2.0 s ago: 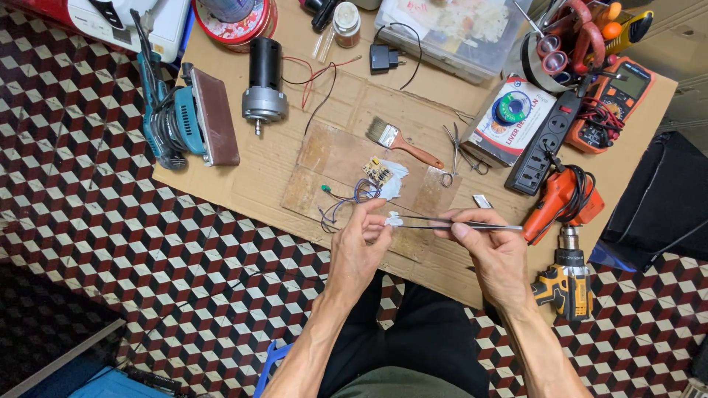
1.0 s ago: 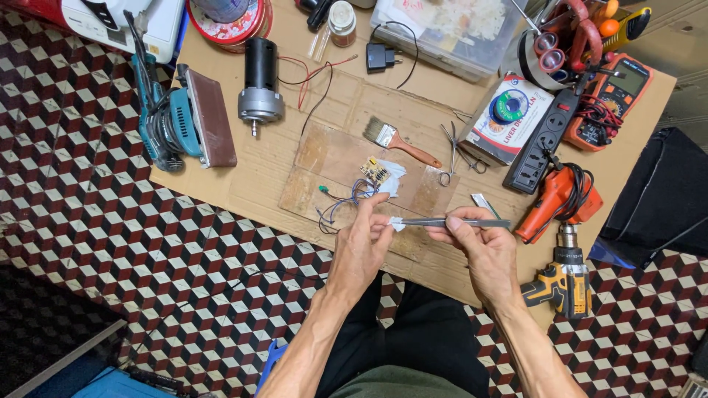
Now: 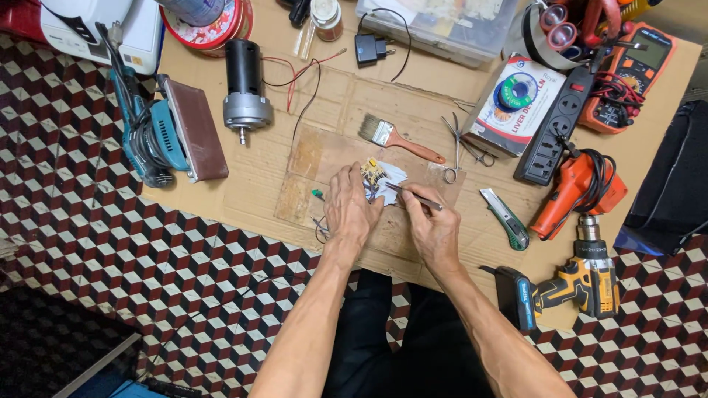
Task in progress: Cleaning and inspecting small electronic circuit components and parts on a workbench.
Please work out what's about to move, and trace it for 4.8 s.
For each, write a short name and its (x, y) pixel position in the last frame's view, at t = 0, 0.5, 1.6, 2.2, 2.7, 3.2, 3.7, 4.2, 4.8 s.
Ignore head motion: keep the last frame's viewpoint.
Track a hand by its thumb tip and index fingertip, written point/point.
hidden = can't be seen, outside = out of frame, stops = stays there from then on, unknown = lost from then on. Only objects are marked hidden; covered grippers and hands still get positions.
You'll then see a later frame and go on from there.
metal tweezers: (415, 197) (402, 198) (402, 190) (408, 183) (402, 195) (398, 193) (404, 194) (406, 190) (398, 189)
small white tissue wad: (384, 184) (377, 178) (372, 174) (375, 163) stops
left hand: (381, 203)/(355, 163) (375, 197)/(358, 165) (376, 196)/(359, 165) (377, 195)/(360, 169) (378, 196)/(362, 163) (377, 198)/(362, 163) (377, 196)/(370, 164) stops
right hand: (407, 195)/(408, 189) (396, 197)/(396, 189) (394, 186)/(393, 180) (400, 184)/(400, 177) (393, 192)/(392, 184) (393, 193)/(392, 182) (394, 196)/(395, 186) stops

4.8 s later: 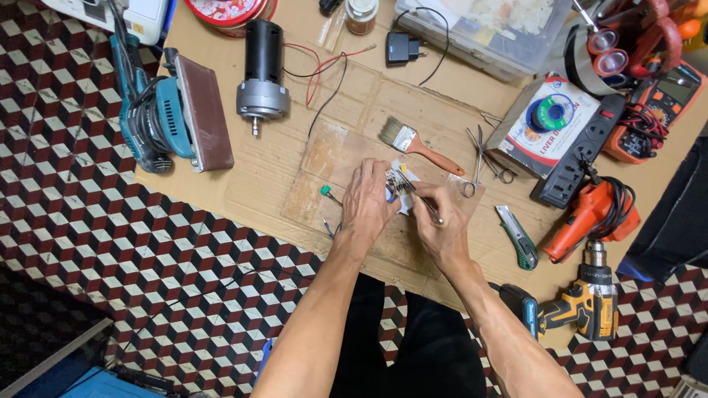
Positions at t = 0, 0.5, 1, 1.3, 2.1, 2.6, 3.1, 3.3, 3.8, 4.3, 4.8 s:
metal tweezers: (421, 198) (423, 206) (429, 211) (436, 204) (452, 220) (429, 220) (435, 221) stops
small white tissue wad: (396, 168) (398, 171) (401, 181) (406, 176) (420, 191) (406, 190) stops
right hand: (417, 199)/(424, 195) (414, 202)/(422, 199) (423, 209)/(429, 206) (430, 207)/(437, 203) (445, 216)/(457, 218) (424, 223)/(433, 222) (430, 221)/(439, 223) (430, 224)/(439, 224) (430, 219)/(440, 220) (435, 215)/(443, 218) (430, 220)/(438, 221)

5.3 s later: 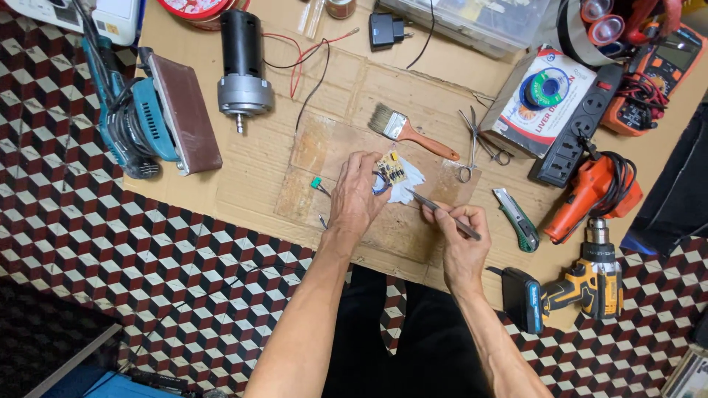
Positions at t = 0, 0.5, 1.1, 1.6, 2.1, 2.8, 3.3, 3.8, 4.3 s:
right hand: (443, 214)/(453, 217) (438, 204)/(447, 207) (424, 225)/(430, 219) (436, 208)/(445, 208) (433, 206)/(441, 207) (438, 208)/(443, 210) (441, 208)/(435, 201) (446, 210)/(440, 203) (454, 206)/(451, 200)

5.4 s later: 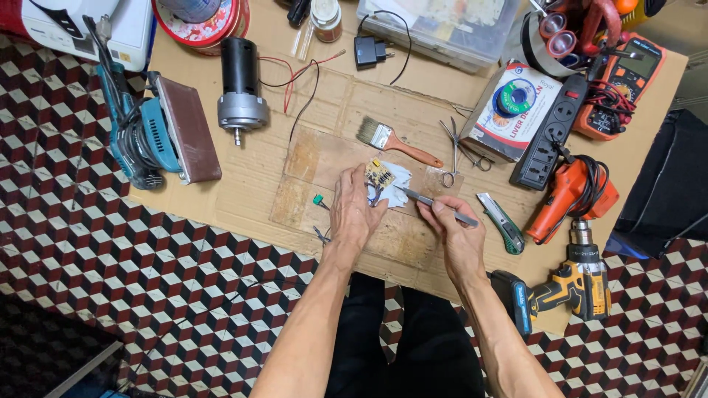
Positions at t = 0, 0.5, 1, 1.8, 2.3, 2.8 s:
metal tweezers: (438, 206) (447, 208) (436, 196) (433, 190) stops
open metal can with blue label: (190, 9) (190, 9) (190, 9) outside outside outside
left hand: (385, 202)/(363, 164) (389, 202)/(353, 159) (325, 227)/(321, 208) (129, 20)/outside outside outside
right hand: (441, 205)/(438, 201) (442, 206)/(446, 204) (439, 200)/(440, 198) (384, 237)/(380, 235) (164, 158)/(184, 157) (56, 107)/(34, 81)

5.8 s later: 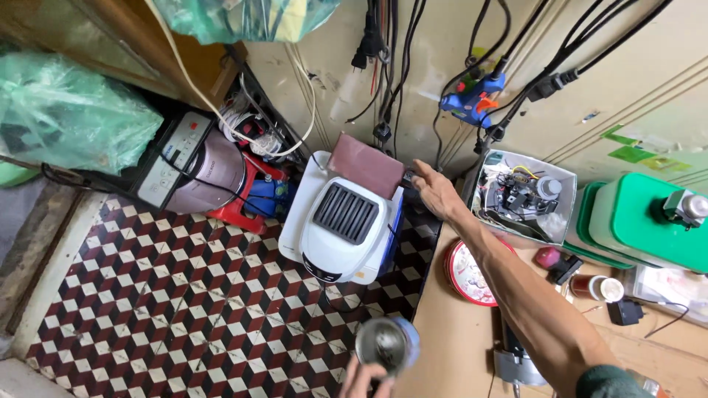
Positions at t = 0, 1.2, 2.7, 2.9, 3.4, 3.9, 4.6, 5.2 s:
open metal can with blue label: (386, 345) (442, 337) (498, 261) stops
round red tin of small parts: (476, 274) (479, 273) outside outside outside outside outside outside
round red patterned tin lid: (479, 272) (479, 270) outside outside outside outside outside outside
left hand: (373, 378)/(368, 375) (442, 367)/(435, 355) outside/(438, 369) outside/(447, 372) outside/(448, 373) outside/(449, 382) (425, 389)/(431, 378) (449, 393)/(450, 378)
right hand: (415, 181)/(415, 160) (503, 260)/(524, 248) (461, 388)/(467, 377) (460, 389)/(465, 380) (453, 357)/(471, 340) (462, 376)/(452, 364) (440, 371)/(440, 368) outside

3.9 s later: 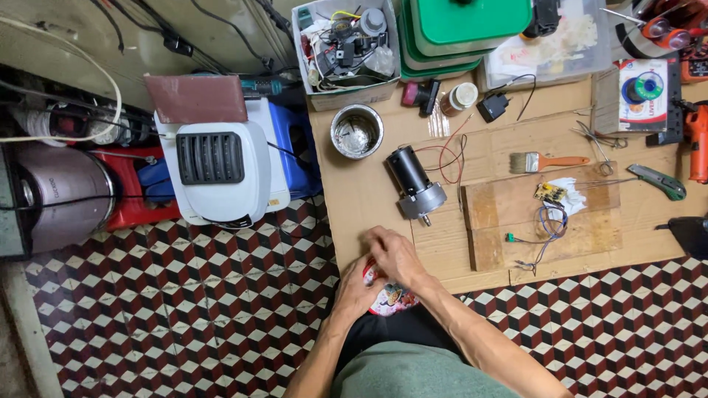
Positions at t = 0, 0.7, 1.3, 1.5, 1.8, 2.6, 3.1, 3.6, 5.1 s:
metal tweezers: (603, 181) (603, 181) (603, 181) (603, 181) (603, 181) (603, 181) (603, 181) (597, 175) (522, 198)
round red tin of small parts: (388, 290) (389, 289) (392, 274) (390, 276) (361, 239) (380, 189) stops
round red patterned tin lid: (388, 291) (391, 287) (404, 298) (420, 293) (458, 283) (465, 263) (431, 244) stops
left hand: (385, 281)/(374, 255) (357, 273)/(365, 259) (376, 264)/(376, 251) (369, 264)/(371, 255) (336, 230)/(335, 219) (447, 257)/(450, 254) (422, 267)/(408, 261) (587, 261)/(576, 253) (508, 277)/(490, 271)
right hand: (370, 250)/(362, 244) (362, 252)/(366, 247) (417, 297)/(414, 288) (436, 301)/(437, 300) (478, 299)/(475, 299) (506, 314)/(512, 307) (679, 245)/(674, 235) (662, 183)/(659, 169) (575, 210)/(572, 203)

